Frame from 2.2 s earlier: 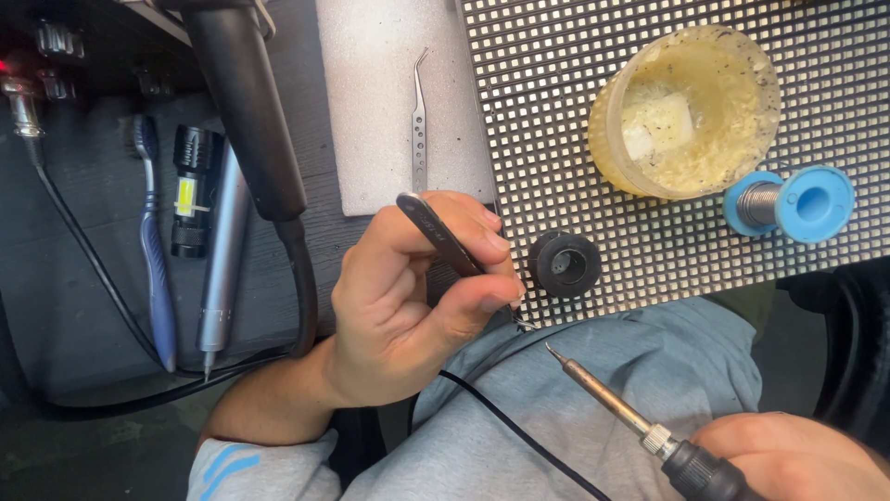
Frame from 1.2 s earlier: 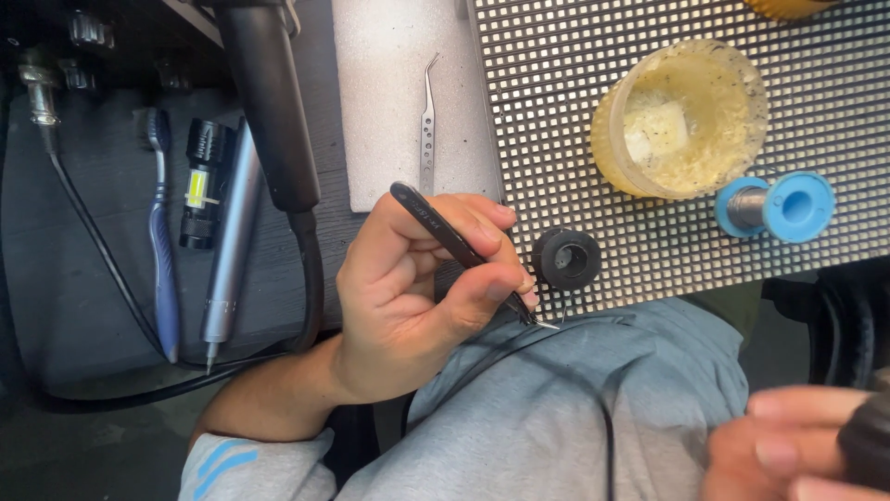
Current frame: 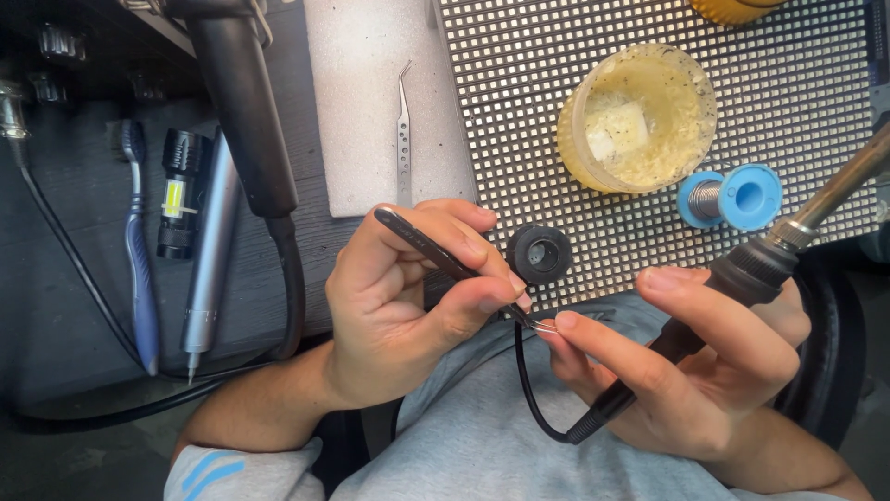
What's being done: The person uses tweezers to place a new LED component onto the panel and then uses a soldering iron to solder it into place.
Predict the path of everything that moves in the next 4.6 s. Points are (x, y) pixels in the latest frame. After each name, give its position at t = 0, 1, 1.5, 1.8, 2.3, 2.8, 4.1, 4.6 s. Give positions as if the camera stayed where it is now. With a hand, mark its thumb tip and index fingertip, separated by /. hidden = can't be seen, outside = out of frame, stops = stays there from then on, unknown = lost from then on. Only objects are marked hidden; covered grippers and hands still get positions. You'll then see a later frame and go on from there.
black tweezers: (449, 263) (435, 249) (436, 245) (442, 252) (449, 260) stops
soldering iron: (779, 245) (829, 353) (747, 470) (690, 458) (656, 432) (648, 430) (665, 437) (650, 423)
left hand: (498, 294)/(468, 258) (478, 275)/(450, 245) (484, 274)/(458, 242) (492, 285)/(462, 249) (492, 292)/(464, 256) stops
right hand: (558, 338)/(568, 318) (667, 410)/(683, 364) (706, 452)/(726, 460) (734, 497)/(699, 475) (705, 483)/(673, 478) (695, 490)/(665, 466) (684, 487)/(674, 483) (668, 482)/(691, 497)

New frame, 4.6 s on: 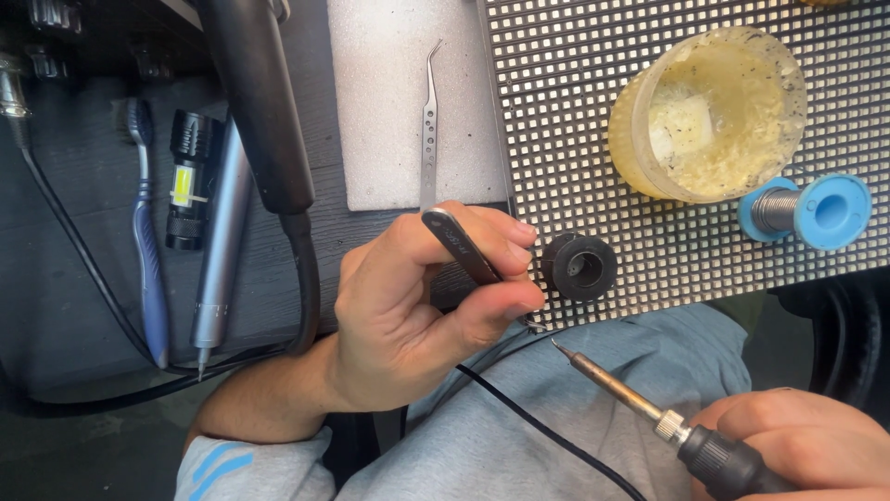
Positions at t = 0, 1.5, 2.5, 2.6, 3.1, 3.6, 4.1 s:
soldering iron: (677, 433) (665, 415) (664, 415) (667, 420) (689, 435) (690, 433) (681, 426)
right hand: (694, 497)/outside outside/(687, 494) outside/(684, 496) outside/(689, 496) outside/(703, 495) outside/(706, 496) outside/(697, 494)

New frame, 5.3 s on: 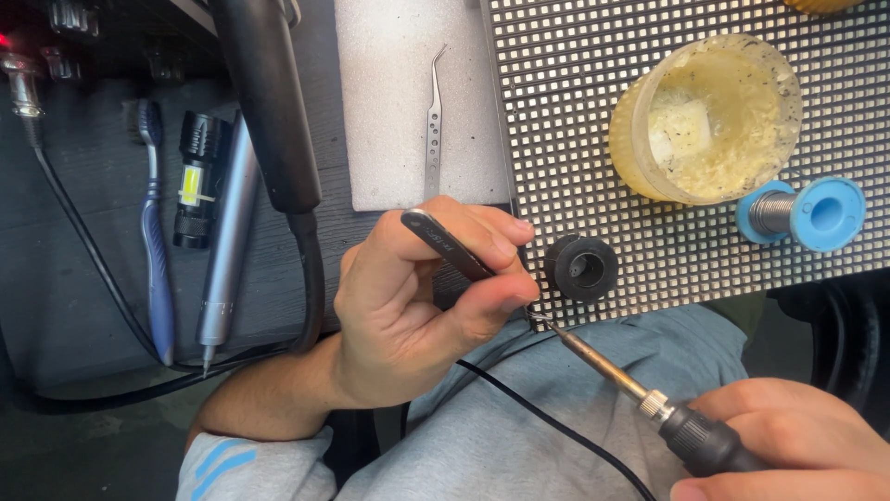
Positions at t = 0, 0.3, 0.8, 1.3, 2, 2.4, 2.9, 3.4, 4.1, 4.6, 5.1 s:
soldering iron: (661, 411) (663, 413) (676, 423) (672, 422) (670, 423) (667, 423) (667, 426) (665, 420) (657, 409) (659, 408) (662, 415)
small black wire spool: (581, 267) (581, 267) (581, 267) (581, 267) (581, 267) (581, 267) (581, 267) (581, 267) (574, 279) stops
right hand: outside/(677, 493) outside/(676, 494) outside outside outside outside outside outside outside/(673, 496) outside/(677, 492) outside/(673, 499)

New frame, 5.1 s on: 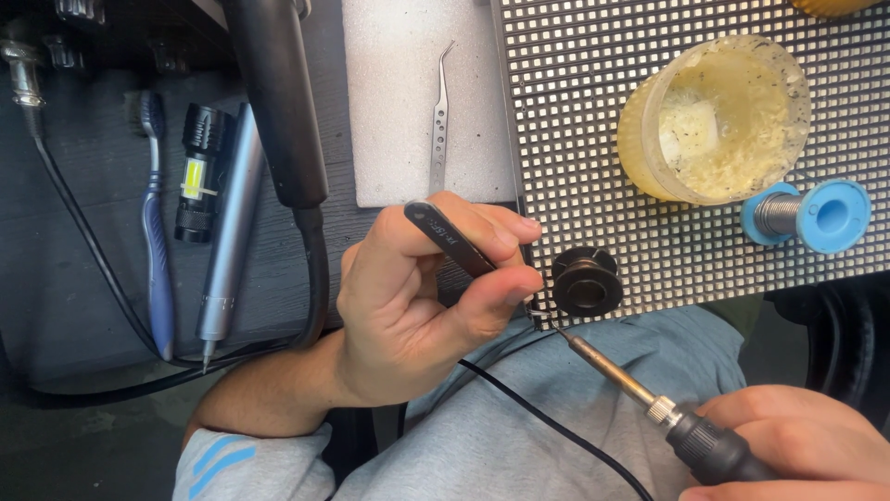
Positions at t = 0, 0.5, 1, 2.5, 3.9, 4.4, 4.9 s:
small black wire spool: (587, 281) (599, 266) stops

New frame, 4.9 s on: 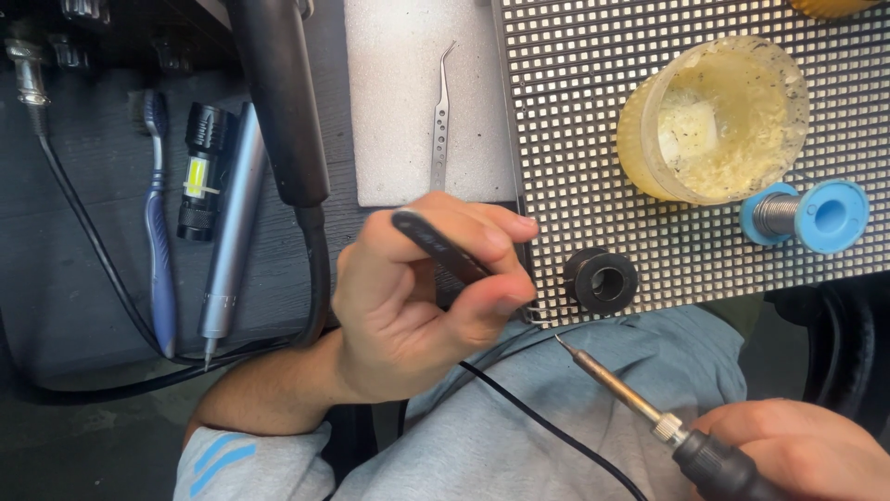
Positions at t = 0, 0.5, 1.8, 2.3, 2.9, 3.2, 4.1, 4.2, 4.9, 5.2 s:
black tweezers: (459, 263) (363, 243) (440, 161) stops
soldering iron: (673, 433) (714, 433) (518, 400) (345, 474) outside outside outside outside (562, 374) (561, 399)
blue solder wire spool: (804, 216) (804, 216) (804, 216) outside outside (688, 476) (663, 498) outside outside outside
left hand: (512, 291)/(476, 247) (400, 230)/(363, 203) outside outside outside outside outside outside (638, 491)/outside outside
right hand: (703, 499)/(691, 495) (732, 451)/(697, 430) outside/(885, 452) (846, 364)/outside (634, 479)/outside (613, 434)/(721, 498) outside outside outside outside

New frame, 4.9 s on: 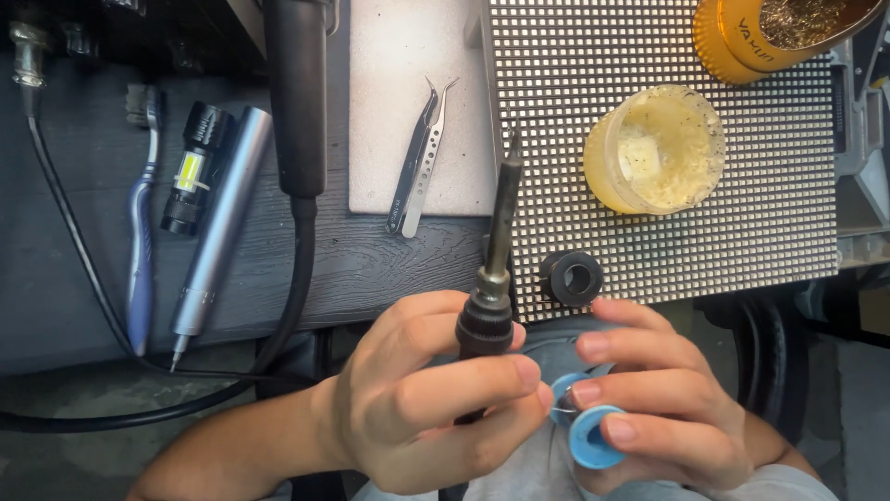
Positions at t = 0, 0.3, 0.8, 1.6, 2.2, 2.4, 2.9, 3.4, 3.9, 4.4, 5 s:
soldering iron: (491, 292) (490, 311) (466, 287) (446, 398) (446, 385) (445, 382) (447, 381) (449, 383) stops
blue solder wire spool: (587, 420) (599, 436) (620, 426) (602, 373) (589, 372) stops
left hand: (543, 382)/(516, 379) (544, 398)/(521, 403) (540, 407)/(520, 397) (408, 457)/(445, 458) (404, 448)/(445, 446) (397, 447)/(449, 441) (404, 446)/(449, 440) (408, 447)/(448, 439) stops
right hand: (596, 470)/(620, 427) (564, 440)/(627, 452) (584, 427)/(645, 442) (575, 359)/(615, 365) (563, 353)/(603, 362) stops

